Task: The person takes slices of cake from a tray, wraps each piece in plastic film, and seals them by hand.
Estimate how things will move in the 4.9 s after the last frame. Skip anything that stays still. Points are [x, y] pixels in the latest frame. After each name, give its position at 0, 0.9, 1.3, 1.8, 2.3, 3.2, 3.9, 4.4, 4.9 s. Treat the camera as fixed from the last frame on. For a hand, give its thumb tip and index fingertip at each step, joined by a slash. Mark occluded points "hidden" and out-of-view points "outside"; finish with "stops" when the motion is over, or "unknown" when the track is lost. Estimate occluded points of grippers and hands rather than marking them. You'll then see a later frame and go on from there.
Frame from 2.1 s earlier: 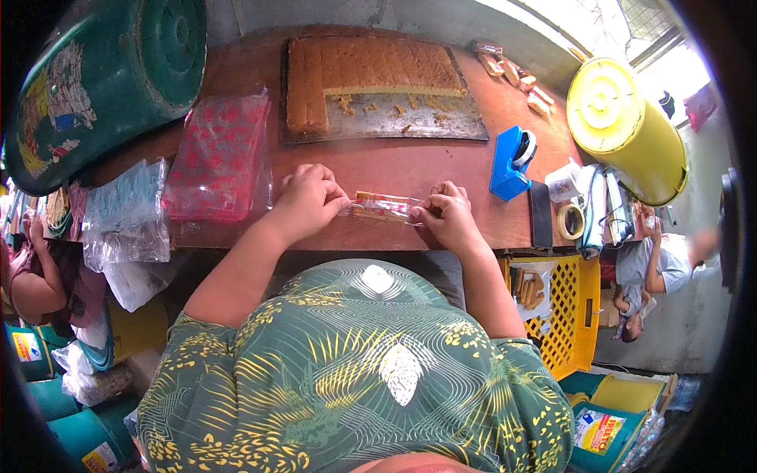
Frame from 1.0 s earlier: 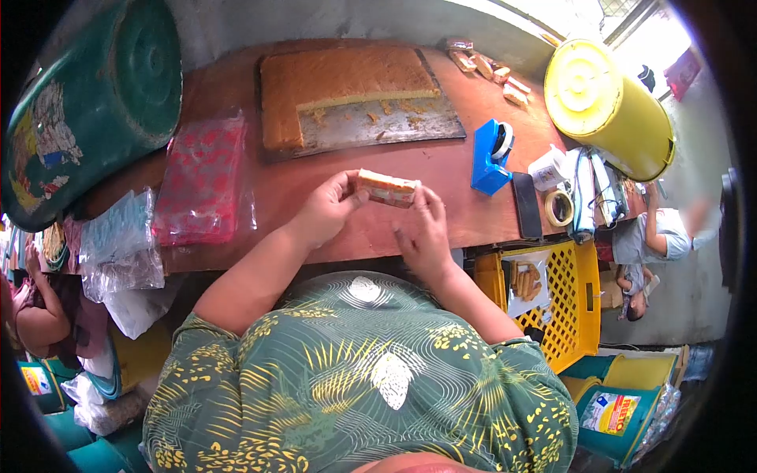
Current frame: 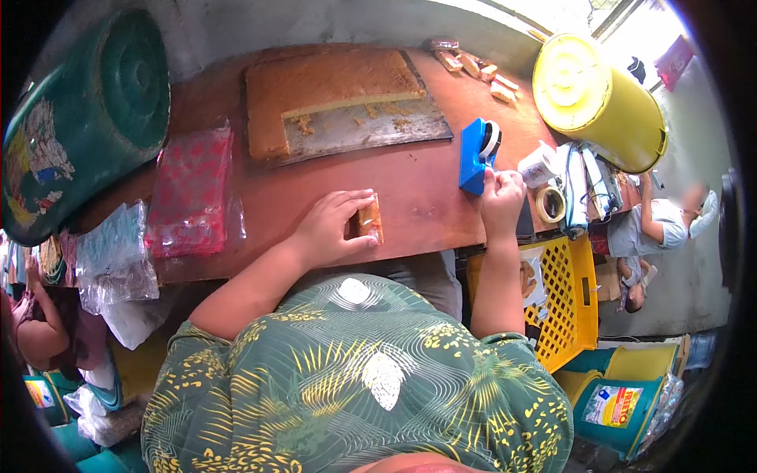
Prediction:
cake slice wrapped in plastic film: [369, 219] [379, 230] [382, 225] [376, 230] [386, 218] [437, 73] stops
golden cake slice: [277, 134] [277, 134] [277, 134] [277, 134] [277, 134] [284, 125] [388, 135] [340, 200] [342, 212]
clear plastic film with red print: hidden hidden hidden hidden hidden [189, 190] [320, 202] [332, 218] [335, 211]
left hand: [370, 242]/[369, 200] [359, 236]/[363, 214] [363, 239]/[362, 219] [369, 245]/[366, 221] [356, 238]/[348, 219] [202, 203]/[194, 210] [352, 223]/[351, 209] [320, 245]/[307, 195] [310, 173]/[306, 172]
right hand: [486, 171]/[490, 180] [442, 169]/[461, 156] [485, 159]/[484, 167] [374, 221]/[380, 223] [386, 238]/[393, 218] [301, 142]/[304, 107] [406, 145]/[392, 135] [359, 216]/[354, 184] [366, 258]/[354, 230]

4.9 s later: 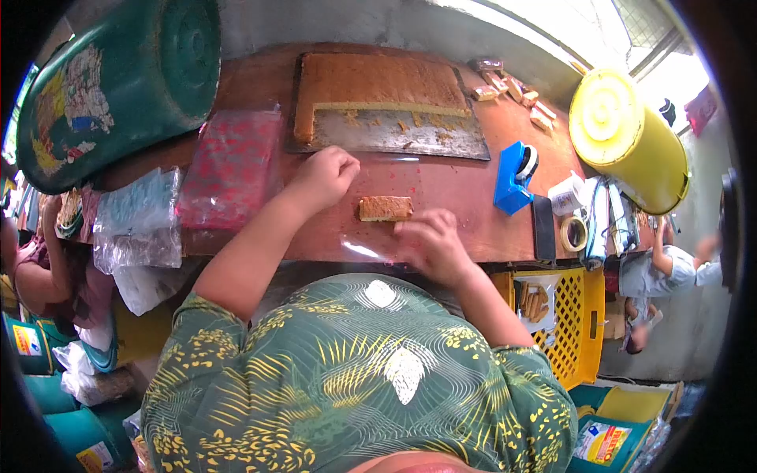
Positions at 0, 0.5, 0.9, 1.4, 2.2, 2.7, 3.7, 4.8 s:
golden cake slice: [386, 208] [386, 208] [398, 214] [392, 216] [390, 217] [391, 213] [402, 221] [404, 220]
clear plastic film with red print: [378, 208] [389, 205] [399, 213] [391, 212] [389, 215] [390, 212] [406, 220] [406, 219]
left hand: [358, 168]/[353, 166] [386, 185]/[389, 170] [390, 215]/[402, 174] [360, 200]/[367, 191] [360, 215]/[357, 209] [363, 217]/[359, 203] [405, 246]/[411, 203] [403, 208]/[404, 183]
right hand: [401, 258]/[395, 229] [413, 214]/[413, 206] [405, 217]/[406, 207] [425, 208]/[426, 210] [424, 220]/[426, 206] [419, 224]/[417, 213] [530, 182]/[522, 189] [398, 233]/[411, 198]

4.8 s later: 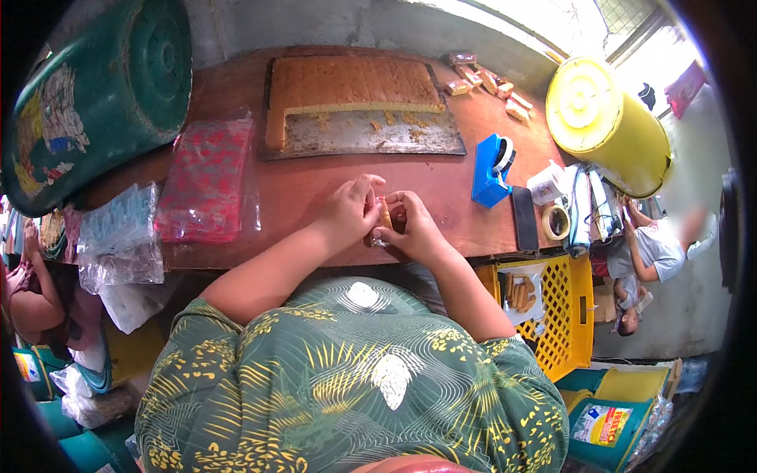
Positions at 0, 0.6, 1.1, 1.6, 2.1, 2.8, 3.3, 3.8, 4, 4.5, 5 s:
golden cake slice: [382, 220] [467, 77] [457, 77] [446, 77] stops
golden cake slice: [276, 129] [276, 129] [278, 118] [413, 144] [418, 180] [437, 191] [439, 160] [357, 205] [359, 206] [363, 205] [370, 209]
clear plastic film with red print: [382, 220] [456, 70] hidden hidden hidden hidden hidden hidden hidden hidden hidden
clear plastic film with red print: hidden [208, 179] [204, 181] [293, 180] [361, 215] [361, 215] [361, 215] [361, 215] [361, 215] [365, 202] [370, 206]
left hand: [378, 208]/[378, 184] [216, 178]/[206, 168] [211, 190]/[206, 193] [306, 175]/[310, 167] [413, 181]/[403, 177] [367, 173]/[371, 143] [337, 241]/[324, 193] [337, 240]/[323, 192] [337, 233]/[323, 192] [361, 165]/[357, 156] [365, 212]/[377, 172]
right hand: [375, 235]/[387, 198] [423, 115]/[430, 104] [282, 126]/[287, 103] [430, 155]/[408, 138] [431, 192]/[418, 167] [445, 201]/[440, 177] [433, 172]/[443, 150] [374, 218]/[363, 187] [376, 220]/[371, 183] [388, 236]/[387, 228] [378, 214]/[381, 205]

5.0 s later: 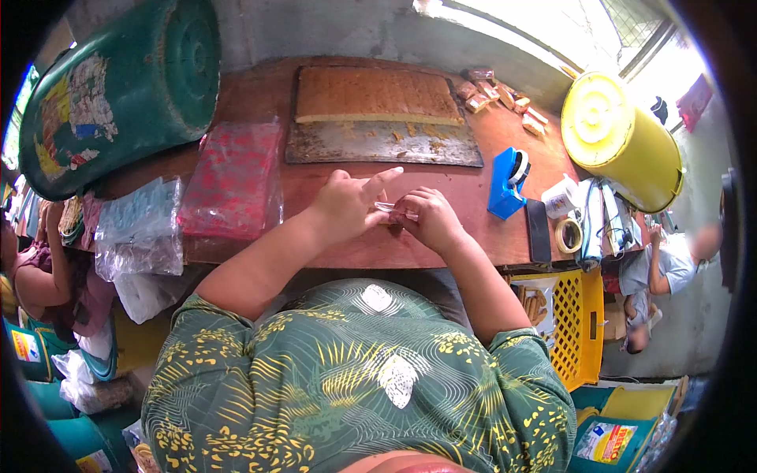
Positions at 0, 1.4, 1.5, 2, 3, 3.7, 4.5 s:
golden cake slice: [390, 214] [385, 216] [386, 211] [383, 216] [409, 210] [408, 227] [405, 226]
clear plastic film with red print: [390, 212] [385, 211] [385, 208] [383, 217] [409, 210] [407, 227] [404, 227]
left hand: [386, 217]/[398, 178] [353, 212]/[364, 211] [363, 211]/[371, 200] [352, 209]/[345, 204] [388, 214]/[403, 193] [412, 252]/[416, 213] [408, 244]/[412, 205]
right hand: [397, 220]/[401, 211] [410, 214]/[407, 209] [407, 216]/[405, 203] [417, 215]/[425, 211] [421, 230]/[427, 204] [517, 181]/[509, 190] [406, 237]/[413, 226]

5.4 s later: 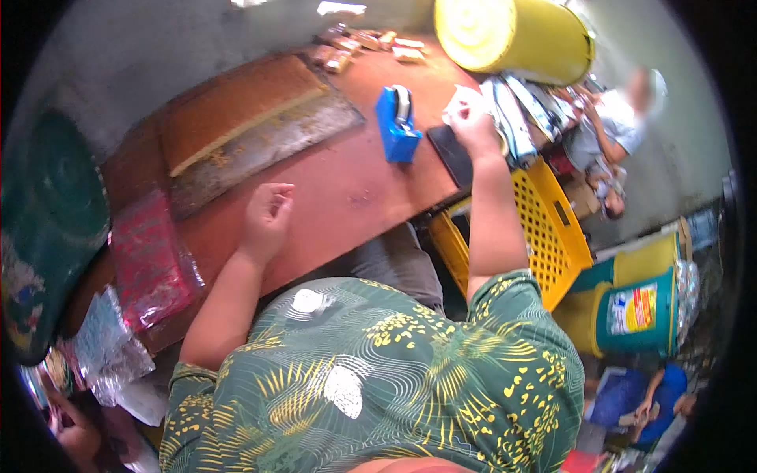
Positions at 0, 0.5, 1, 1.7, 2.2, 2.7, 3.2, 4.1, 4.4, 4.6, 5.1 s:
black smartphone: [451, 155] [470, 169] [512, 262] [496, 276] hidden hidden hidden hidden hidden hidden hidden
thin brown cake strip: hidden hidden hidden hidden [487, 223] [496, 226] [494, 110] [481, 99] stops
left hand: [287, 200]/[289, 189] [293, 205]/[295, 198] [305, 213]/[308, 209] [304, 214]/[308, 209] [303, 214]/[306, 209] [304, 215]/[306, 209] [305, 214]/[307, 208] [296, 211]/[297, 204] [165, 241]/[152, 230] [161, 276]/[149, 279] [158, 272]/[150, 279]
right hand: [445, 112]/[456, 102] [467, 183]/[481, 166] [502, 273]/[520, 269] [499, 248]/[509, 244] [490, 229]/[494, 226] [493, 226]/[501, 228] [505, 109]/[507, 105] [474, 99]/[482, 103] [474, 107]/[478, 103] stops

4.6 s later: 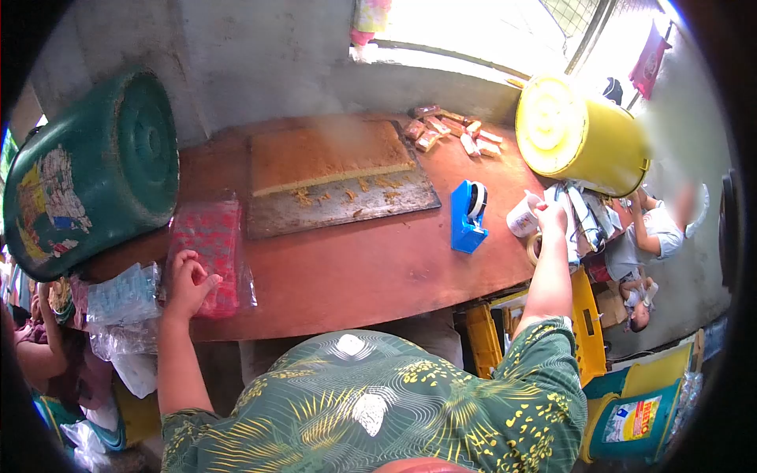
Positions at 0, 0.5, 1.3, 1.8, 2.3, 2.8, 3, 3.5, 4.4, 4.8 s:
thin brown cake strip: [538, 207] [539, 205] [536, 206] [541, 208] [541, 213] [549, 211] [557, 201] [453, 406] outside outside
right hand: [532, 210]/[536, 207] [536, 211]/[538, 207] [535, 210]/[538, 208] [543, 203]/[547, 205] [546, 219]/[546, 220] [548, 220]/[549, 221] [556, 217]/[557, 215] [478, 389]/[494, 365] [429, 376]/[446, 347] [414, 255]/[427, 255]

